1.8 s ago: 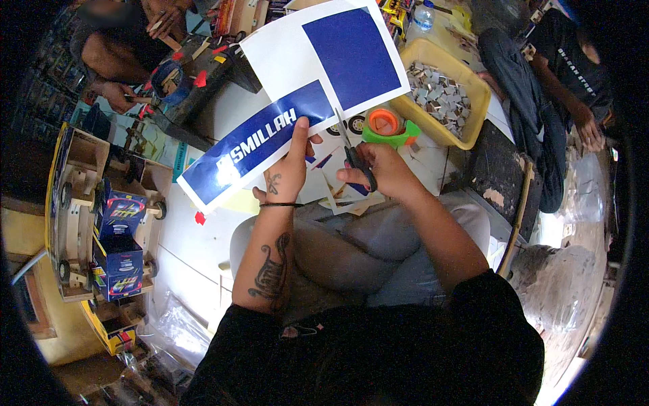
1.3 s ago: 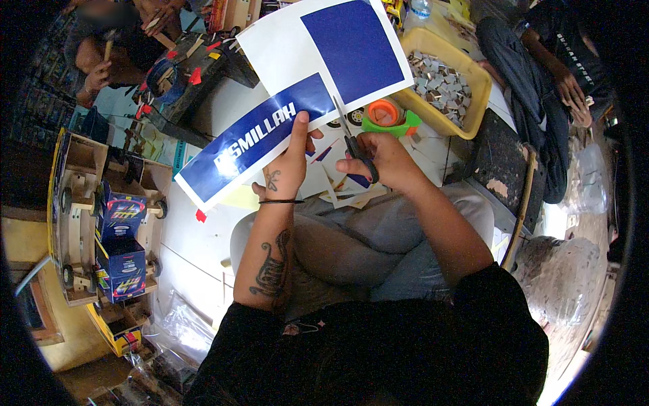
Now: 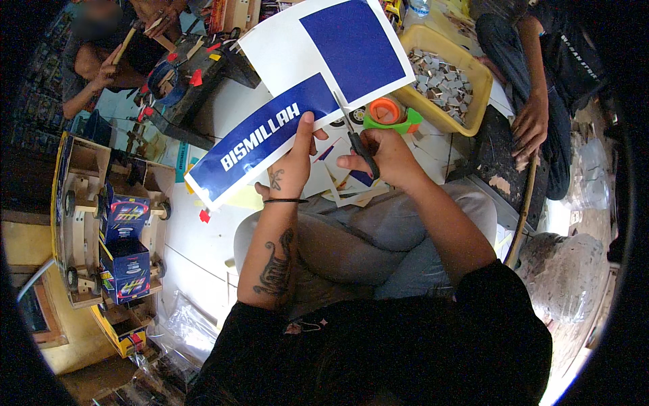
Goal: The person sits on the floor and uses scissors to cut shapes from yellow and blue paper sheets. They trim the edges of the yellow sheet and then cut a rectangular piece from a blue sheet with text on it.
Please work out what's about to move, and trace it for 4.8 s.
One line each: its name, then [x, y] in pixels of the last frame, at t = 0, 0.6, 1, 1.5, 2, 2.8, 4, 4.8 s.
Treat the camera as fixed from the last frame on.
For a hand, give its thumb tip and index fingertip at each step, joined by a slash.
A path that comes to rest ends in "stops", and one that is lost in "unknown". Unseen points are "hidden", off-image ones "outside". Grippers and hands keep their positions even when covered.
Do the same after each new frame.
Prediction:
white sheet with blue BISMILLAH print: [307, 87] [307, 88] [307, 90] [315, 91] [320, 93] [319, 93] [329, 100] [324, 100]
left hand: [307, 113]/[317, 136] [308, 113]/[318, 137] [311, 114]/[320, 138] [321, 118]/[323, 133] [325, 119]/[325, 136] [325, 120]/[326, 134] [327, 136]/[323, 147] [311, 121]/[288, 105]
right hand: [336, 165]/[357, 160] [337, 164]/[355, 156] [337, 164]/[356, 159] [338, 162]/[357, 160] [339, 162]/[357, 159] [340, 160]/[360, 161] [341, 158]/[350, 138] [337, 162]/[342, 137]

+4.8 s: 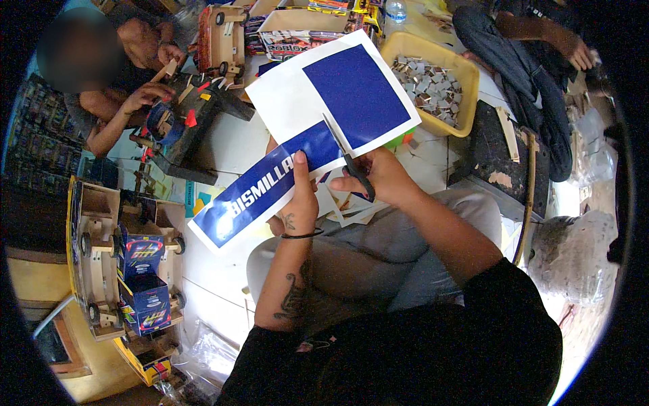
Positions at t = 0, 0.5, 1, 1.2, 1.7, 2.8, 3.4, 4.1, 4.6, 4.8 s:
white sheet with blue BISMILLAH print: [310, 129] [330, 109] [327, 107] [323, 117] [304, 116] [291, 113] [299, 116] stops
black-handled scissors: [348, 160] [364, 149] [358, 157] [357, 158] [344, 169] stops
left hand: [300, 152]/[278, 138] [322, 177]/[319, 177] [308, 131]/[298, 131] [303, 137]/[295, 151] [287, 144]/[282, 145] [275, 145]/[271, 144] [282, 145]/[278, 149] stops
right hand: [330, 187]/[334, 161] [348, 167]/[352, 139] [345, 178]/[348, 157] [346, 183]/[348, 160] [340, 198]/[353, 182] [347, 199]/[360, 180] [347, 199]/[361, 181] stops

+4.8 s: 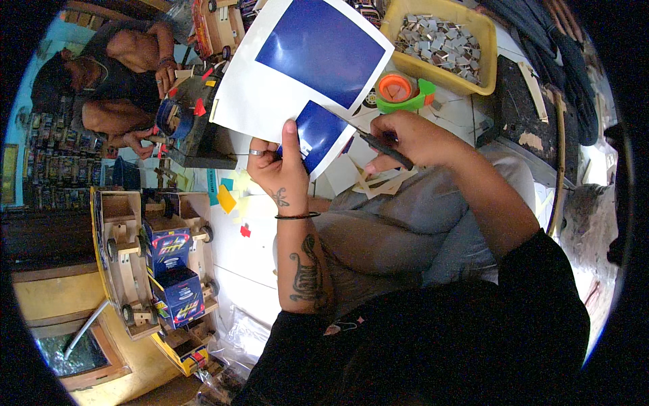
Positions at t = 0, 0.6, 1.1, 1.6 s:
white sheet with blue BISMILLAH print: [302, 86] [303, 86] [306, 86] [316, 87]

